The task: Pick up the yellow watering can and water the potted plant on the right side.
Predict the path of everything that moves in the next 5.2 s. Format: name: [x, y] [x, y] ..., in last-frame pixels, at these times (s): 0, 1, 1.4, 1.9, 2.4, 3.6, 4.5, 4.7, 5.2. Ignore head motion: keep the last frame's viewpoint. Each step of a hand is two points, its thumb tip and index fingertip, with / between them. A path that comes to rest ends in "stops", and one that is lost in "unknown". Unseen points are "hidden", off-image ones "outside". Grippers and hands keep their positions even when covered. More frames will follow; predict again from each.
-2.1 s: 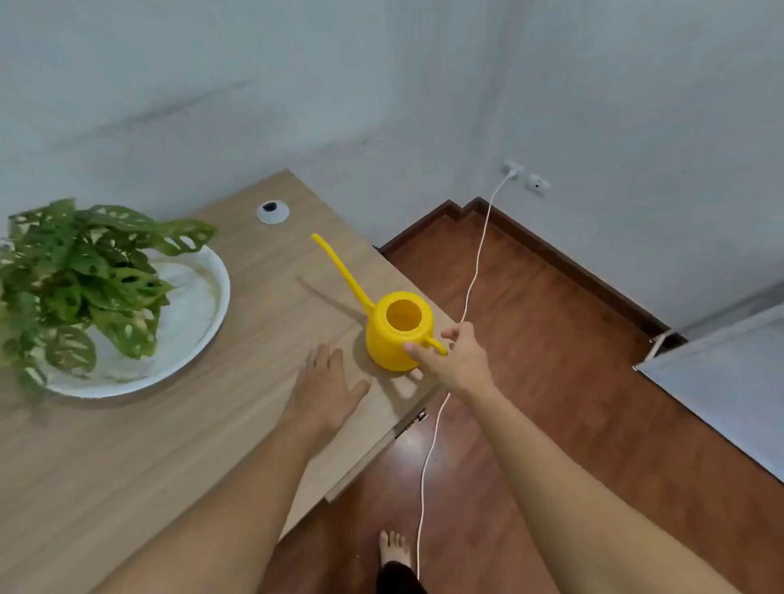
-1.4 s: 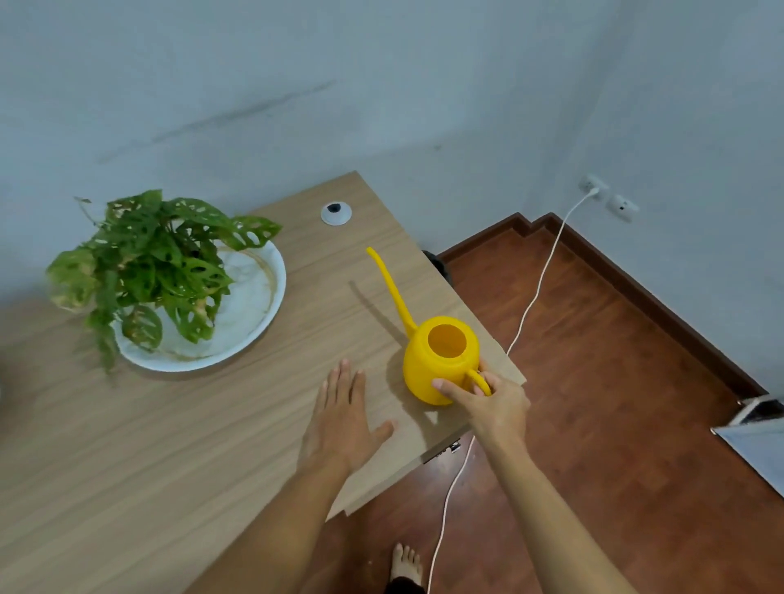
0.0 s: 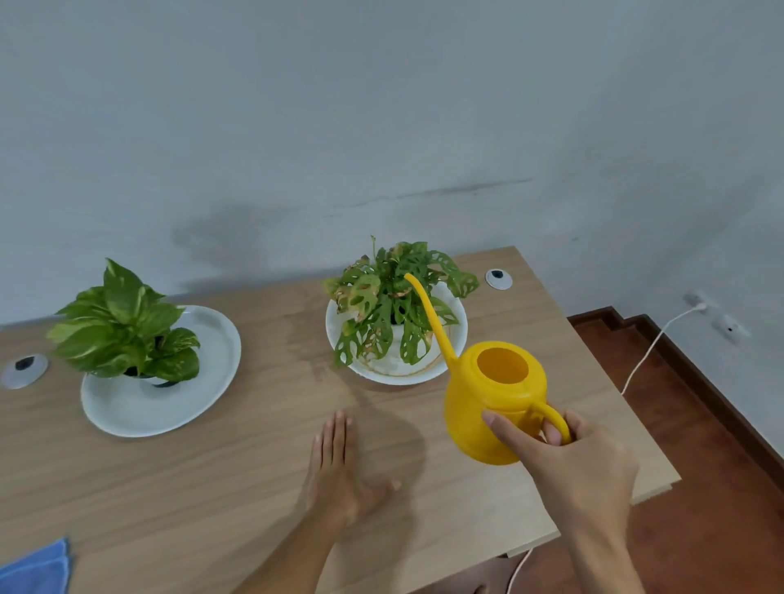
yellow watering can: [494, 403] [468, 378] [463, 359] [471, 330] [495, 327] [552, 359] [513, 363] [508, 368] [507, 383]
left hand: [402, 477]/[342, 419] [400, 491]/[341, 415] [405, 493]/[352, 445] [404, 493]/[352, 443] [402, 489]/[343, 413] stops
right hand: [486, 416]/[535, 449] [460, 383]/[516, 417] [456, 363]/[517, 394] [463, 326]/[516, 354] [489, 321]/[540, 348] [549, 351]/[602, 391] [509, 359]/[572, 400] [504, 367]/[571, 407] [504, 388]/[573, 429]

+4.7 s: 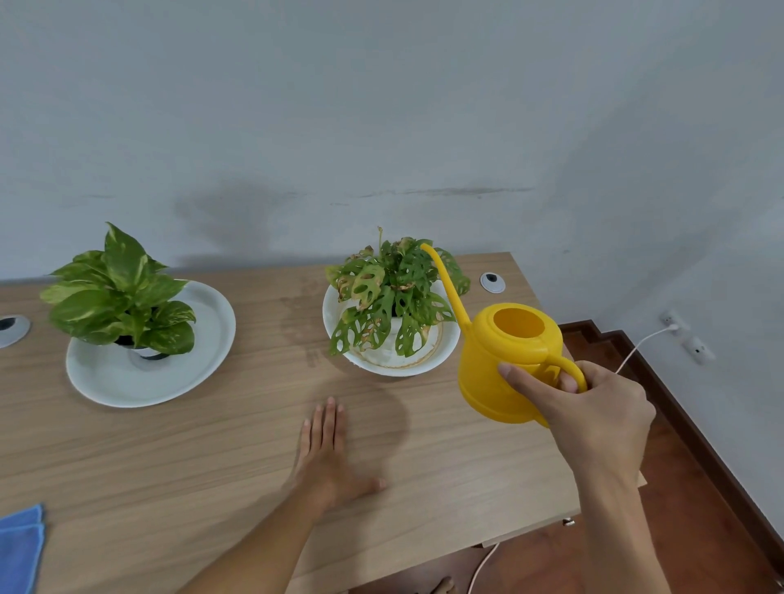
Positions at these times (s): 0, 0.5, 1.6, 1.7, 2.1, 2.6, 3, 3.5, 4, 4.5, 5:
yellow watering can: [510, 364] [510, 377] [503, 386] [498, 384] [477, 373] [478, 347] [502, 338] [507, 360] [468, 342] [502, 320] [517, 335]
left hand: [389, 478]/[334, 403] [387, 479]/[334, 403] [388, 478]/[334, 404] [388, 478]/[334, 404] [391, 478]/[333, 403] [390, 480]/[333, 404] [388, 479]/[335, 403] [387, 478]/[333, 403] [388, 473]/[336, 428] [388, 476]/[335, 401] [376, 467]/[328, 402]
right hand: [506, 362]/[567, 404] [507, 382]/[569, 423] [499, 396]/[565, 436] [492, 394]/[564, 436] [470, 382]/[544, 420] [472, 349]/[536, 385] [498, 334]/[554, 372] [504, 361]/[568, 400] [461, 341]/[512, 365] [497, 316]/[566, 350] [504, 354]/[552, 371]

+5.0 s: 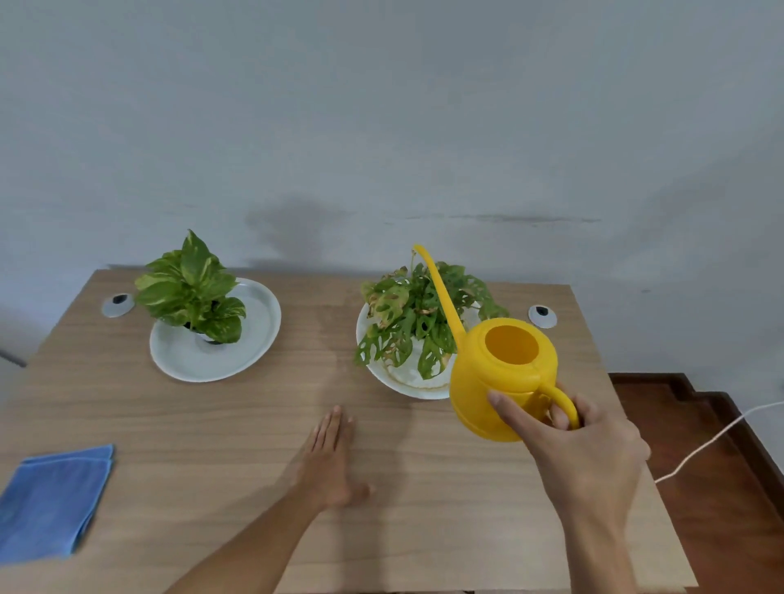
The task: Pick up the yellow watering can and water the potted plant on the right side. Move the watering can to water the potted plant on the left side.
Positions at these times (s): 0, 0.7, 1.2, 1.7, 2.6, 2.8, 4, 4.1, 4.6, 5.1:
yellow watering can: [502, 380] [236, 325] [162, 328] [178, 329] [145, 327] [157, 312] [134, 335] [133, 326] [162, 300] [191, 334]
left hand: [377, 482]/[345, 410] [239, 433]/[193, 390] [215, 437]/[162, 397] [213, 440]/[166, 399] [216, 461]/[160, 399] [214, 461]/[160, 398] [215, 459]/[158, 399] [214, 459]/[157, 399] [215, 460]/[164, 399] [215, 461]/[166, 399]
right hand: [484, 396]/[535, 424] [231, 338]/[286, 353] [158, 336]/[206, 346] [174, 340]/[216, 353] [141, 335]/[190, 348] [153, 317]/[202, 331] [128, 346]/[179, 355] [127, 335]/[179, 345] [160, 305]/[202, 316] [188, 342]/[235, 355]

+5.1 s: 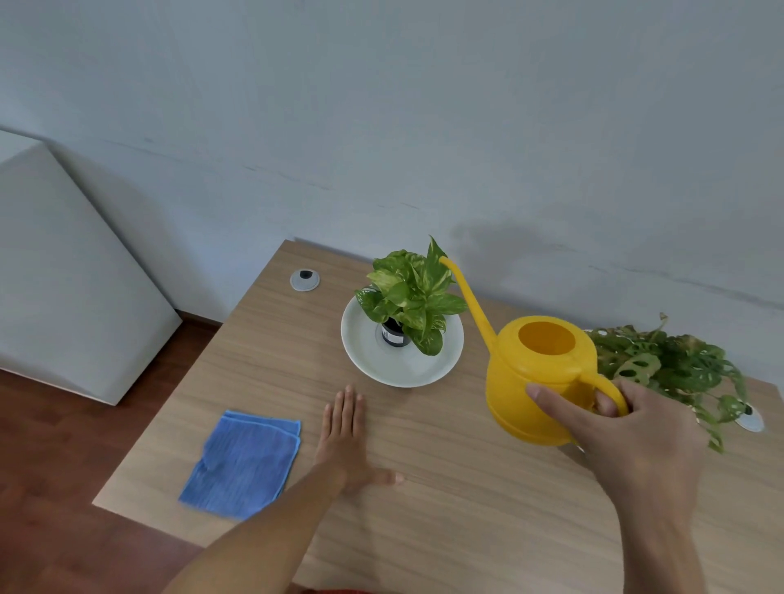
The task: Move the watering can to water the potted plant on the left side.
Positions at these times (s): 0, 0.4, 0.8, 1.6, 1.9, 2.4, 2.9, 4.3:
yellow watering can: [540, 380] [504, 380] [485, 340] [540, 388] [516, 398] [498, 376] [528, 398] [611, 446]
left hand: [407, 477]/[355, 393] [408, 476]/[354, 392] [407, 477]/[353, 392] [408, 477]/[355, 393] [408, 477]/[355, 392] [408, 476]/[355, 392] [408, 475]/[355, 393] [467, 515]/[431, 442]
right hand: [533, 387]/[616, 427] [495, 389]/[572, 423] [478, 341]/[545, 370] [533, 393]/[616, 433] [509, 409]/[585, 444] [493, 387]/[571, 421] [522, 410]/[600, 448] [625, 471]/[676, 536]

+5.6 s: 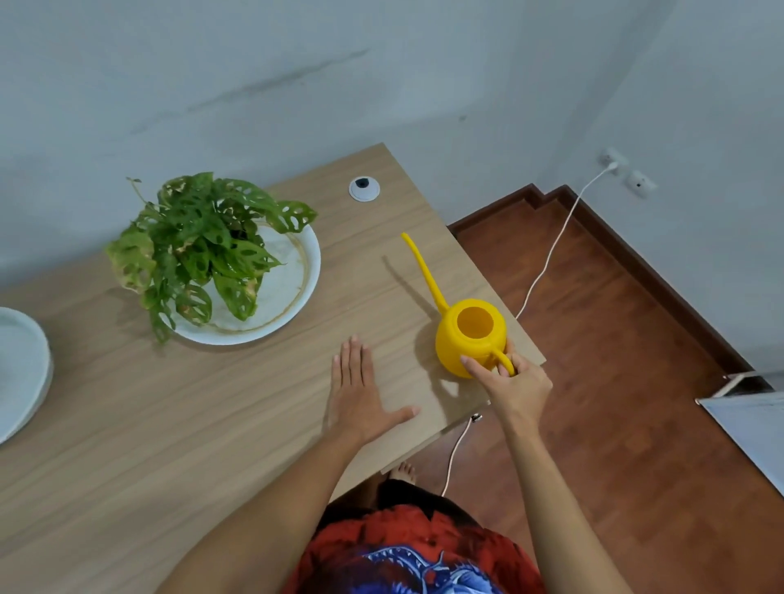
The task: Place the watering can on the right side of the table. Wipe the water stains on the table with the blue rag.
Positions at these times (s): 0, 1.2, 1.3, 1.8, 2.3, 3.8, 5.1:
blue rag: outside outside outside outside outside [156, 374] [268, 381]
left hand: [421, 404]/[359, 342] [210, 466]/[176, 427] [163, 488]/[131, 449] outside outside [178, 359]/[161, 336] [294, 361]/[264, 344]
right hand: [465, 359]/[498, 381] [245, 447]/[291, 394] [195, 471]/[240, 414] [75, 567]/[99, 480] [110, 548]/[120, 489] [290, 404]/[303, 372] [368, 348]/[367, 330]

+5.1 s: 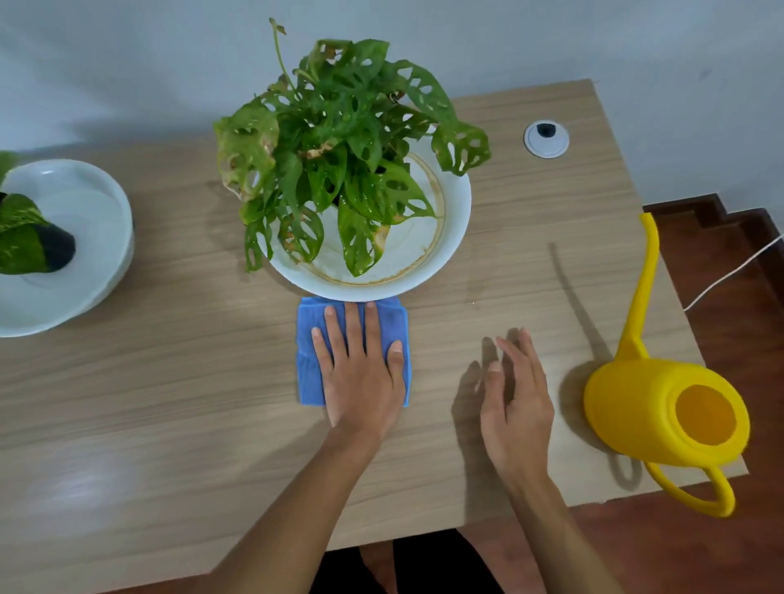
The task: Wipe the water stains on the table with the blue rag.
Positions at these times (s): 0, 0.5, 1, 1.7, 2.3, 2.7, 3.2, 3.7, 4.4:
blue rag: [353, 352] [426, 342] [455, 315] [484, 278] [494, 254] [502, 253] [494, 248] [508, 233] [491, 238]
left hand: [393, 341]/[362, 305] [468, 338]/[441, 300] [498, 312]/[472, 275] [528, 274]/[503, 235] [542, 244]/[510, 210] [490, 362]/[469, 315] [424, 333]/[349, 305] stops
right hand: [500, 365]/[502, 338] [550, 330]/[566, 302] [583, 288]/[606, 274] [598, 285]/[605, 272] [588, 281]/[604, 273] [583, 274]/[596, 266] [469, 240]/[500, 211] [476, 230]/[513, 196] [458, 240]/[475, 206]

